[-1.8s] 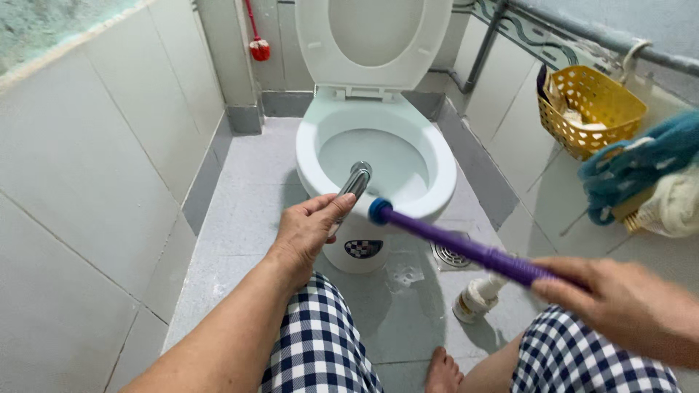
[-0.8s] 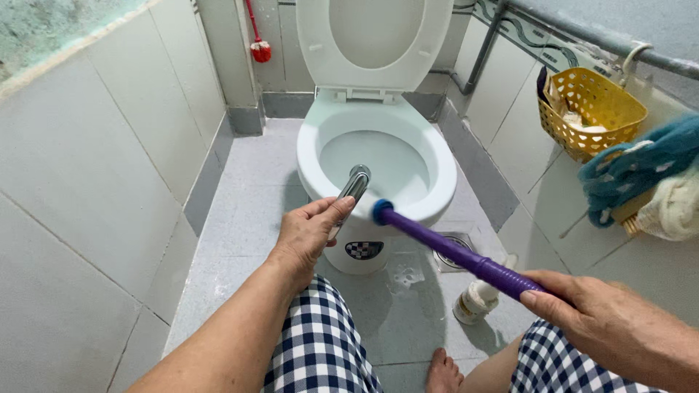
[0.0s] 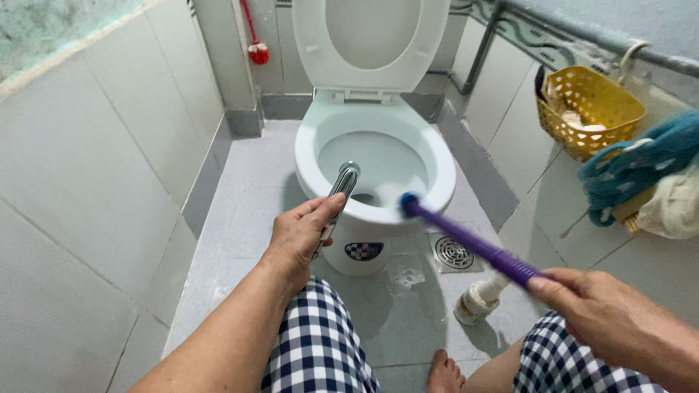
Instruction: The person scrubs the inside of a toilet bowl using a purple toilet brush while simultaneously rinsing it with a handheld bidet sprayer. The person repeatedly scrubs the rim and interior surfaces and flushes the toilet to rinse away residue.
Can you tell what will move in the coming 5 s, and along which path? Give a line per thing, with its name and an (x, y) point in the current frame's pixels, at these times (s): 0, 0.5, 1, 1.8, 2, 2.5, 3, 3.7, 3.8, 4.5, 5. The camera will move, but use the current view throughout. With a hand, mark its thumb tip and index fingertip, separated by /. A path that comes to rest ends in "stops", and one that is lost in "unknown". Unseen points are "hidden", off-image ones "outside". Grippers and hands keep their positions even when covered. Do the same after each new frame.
purple toilet brush: (478, 247) (455, 259) (443, 251) (437, 255) (439, 251) (419, 225) (389, 192) (374, 115) (367, 116) (499, 158) (494, 141)
chrome bidet sprayer: (339, 194) (337, 194) (330, 189) (326, 183) (327, 182) (321, 178) (318, 172) (300, 174) (299, 173) (304, 175) (320, 179)
left hand: (346, 198)/(345, 203) (340, 193)/(343, 200) (335, 190)/(337, 200) (330, 184)/(335, 197) (332, 183)/(337, 195) (321, 177)/(331, 190) (319, 174)/(330, 185) (297, 176)/(312, 187) (297, 176)/(311, 187) (302, 174)/(313, 186) (323, 181)/(330, 191)
right hand: (542, 291)/(548, 307) (518, 299)/(524, 315) (501, 299)/(508, 320) (490, 308)/(495, 320) (484, 306)/(497, 311) (465, 259)/(478, 277) (428, 219)/(437, 214) (397, 128)/(408, 121) (396, 125)/(406, 118) (521, 157)/(530, 159) (535, 153)/(533, 140)

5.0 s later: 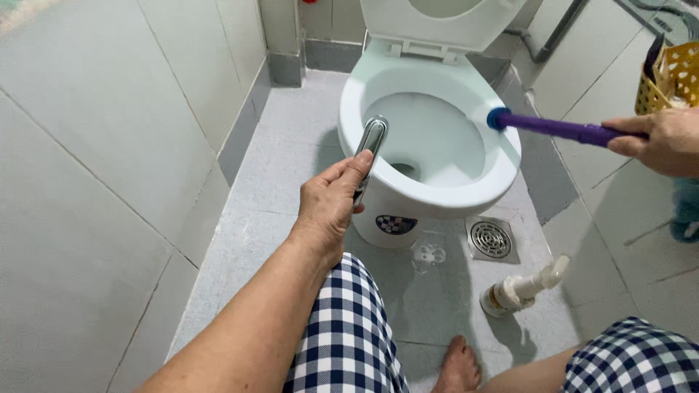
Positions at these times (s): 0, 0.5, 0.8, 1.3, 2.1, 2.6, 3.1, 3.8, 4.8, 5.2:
purple toilet brush: (568, 130) (493, 159) (452, 103) (515, 65) (519, 169) (510, 259) (504, 270) (532, 275) (548, 271) (580, 251)
chrome bidet sprayer: (367, 153) (367, 159) (351, 155) (346, 154) (372, 159) (405, 173) (408, 175) (403, 182) (412, 186) (415, 184)
left hand: (371, 157)/(375, 167) (373, 161)/(374, 171) (356, 160)/(358, 167) (347, 159)/(352, 167) (381, 167)/(376, 171) (406, 184)/(397, 180) (407, 188)/(398, 184) (403, 191)/(401, 191) (411, 197)/(407, 201) (412, 200)/(407, 204)
right hand: (619, 151)/(619, 134) (561, 154)/(554, 146) (482, 88)/(491, 112) (552, 61)/(546, 49) (618, 177)/(604, 159) (565, 319)/(558, 291) (549, 338)/(544, 314) (596, 299)/(579, 328) (622, 331)/(613, 299) (658, 324)/(645, 283)

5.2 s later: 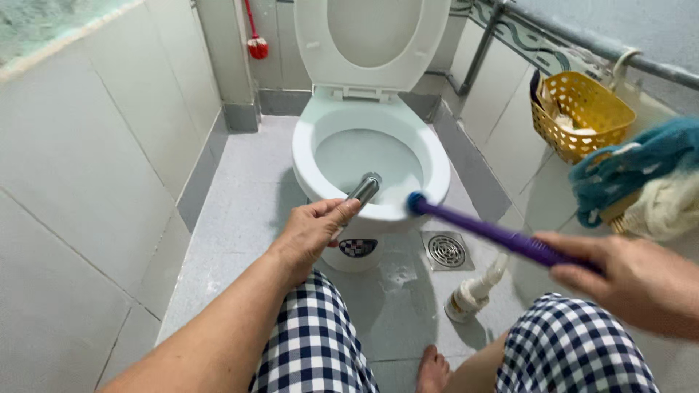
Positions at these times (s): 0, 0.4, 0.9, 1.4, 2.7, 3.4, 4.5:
purple toilet brush: (497, 234) (518, 227) (508, 232) (515, 263) (371, 194) (366, 189) (414, 118)
chrome bidet sprayer: (359, 196) (374, 216) (382, 223) (384, 225) (313, 184) (292, 177) (332, 127)
left hand: (357, 209)/(357, 215) (375, 221)/(373, 225) (381, 235)/(377, 236) (376, 230)/(374, 234) (313, 188)/(317, 195) (296, 183)/(295, 190) (340, 106)/(334, 124)
right hand: (557, 278)/(547, 251) (576, 275)/(564, 245) (572, 279)/(558, 249) (577, 295)/(561, 263) (401, 218)/(399, 201) (396, 215)/(396, 198) (442, 126)/(449, 129)

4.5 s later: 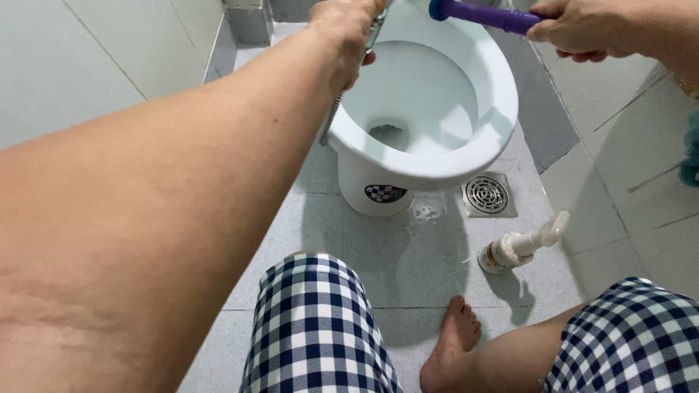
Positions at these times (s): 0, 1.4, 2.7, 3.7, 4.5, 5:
purple toilet brush: (494, 17) (631, 230) (423, 131) (478, 8) (599, 90) (623, 213)
chrome bidet sprayer: (372, 29) (453, 188) (293, 84) outside (516, 42) (549, 154)
left hand: outside/(374, 24) (461, 195)/(444, 192) (301, 77)/(300, 96) outside (521, 51)/(497, 69) (570, 173)/(529, 166)
right hand: (539, 31)/(545, 37) outside (481, 174)/(477, 147) (504, 22)/(508, 26) (653, 130)/(657, 110) (694, 275)/(687, 245)

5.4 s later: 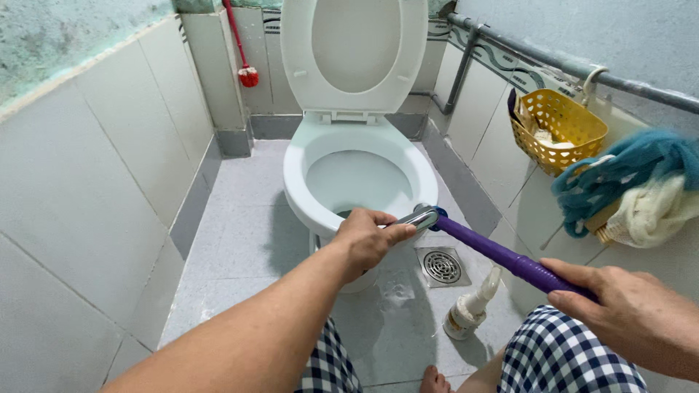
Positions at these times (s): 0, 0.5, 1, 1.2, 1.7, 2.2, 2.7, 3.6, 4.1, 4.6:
purple toilet brush: (508, 259) (459, 266) (415, 254) (413, 254) (413, 255) (412, 256) stops
chrome bidet sprayer: (408, 223) (343, 233) (289, 214) (292, 202) (300, 197) (312, 183) (320, 187) (310, 182) (326, 187) (342, 194)
left hand: (416, 231)/(403, 231) (342, 239)/(337, 242) (292, 215)/(291, 226) (295, 207)/(293, 213) (302, 203)/(300, 202) (321, 196)/(301, 189) (323, 200)/(327, 218) (313, 195)/(322, 209) (325, 197)/(334, 218) (342, 206)/(345, 228)
right hand: (555, 295)/(554, 280) (509, 299)/(503, 286) (460, 289)/(460, 279) (456, 288)/(457, 278) (456, 291)/(456, 281) (452, 296)/(455, 282) (447, 300)/(446, 283) stops

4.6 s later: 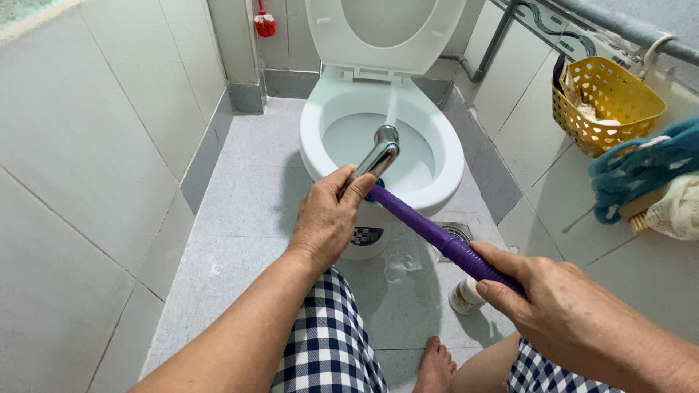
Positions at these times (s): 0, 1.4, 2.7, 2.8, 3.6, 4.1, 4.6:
chrome bidet sprayer: (371, 163) (351, 154) (343, 156) (349, 159) (361, 169) stops
left hand: (371, 176)/(371, 201) (352, 168)/(358, 193) (348, 167)/(353, 187) (352, 170)/(356, 189) (363, 179)/(364, 195) (365, 179)/(364, 207) (364, 181)/(364, 205)

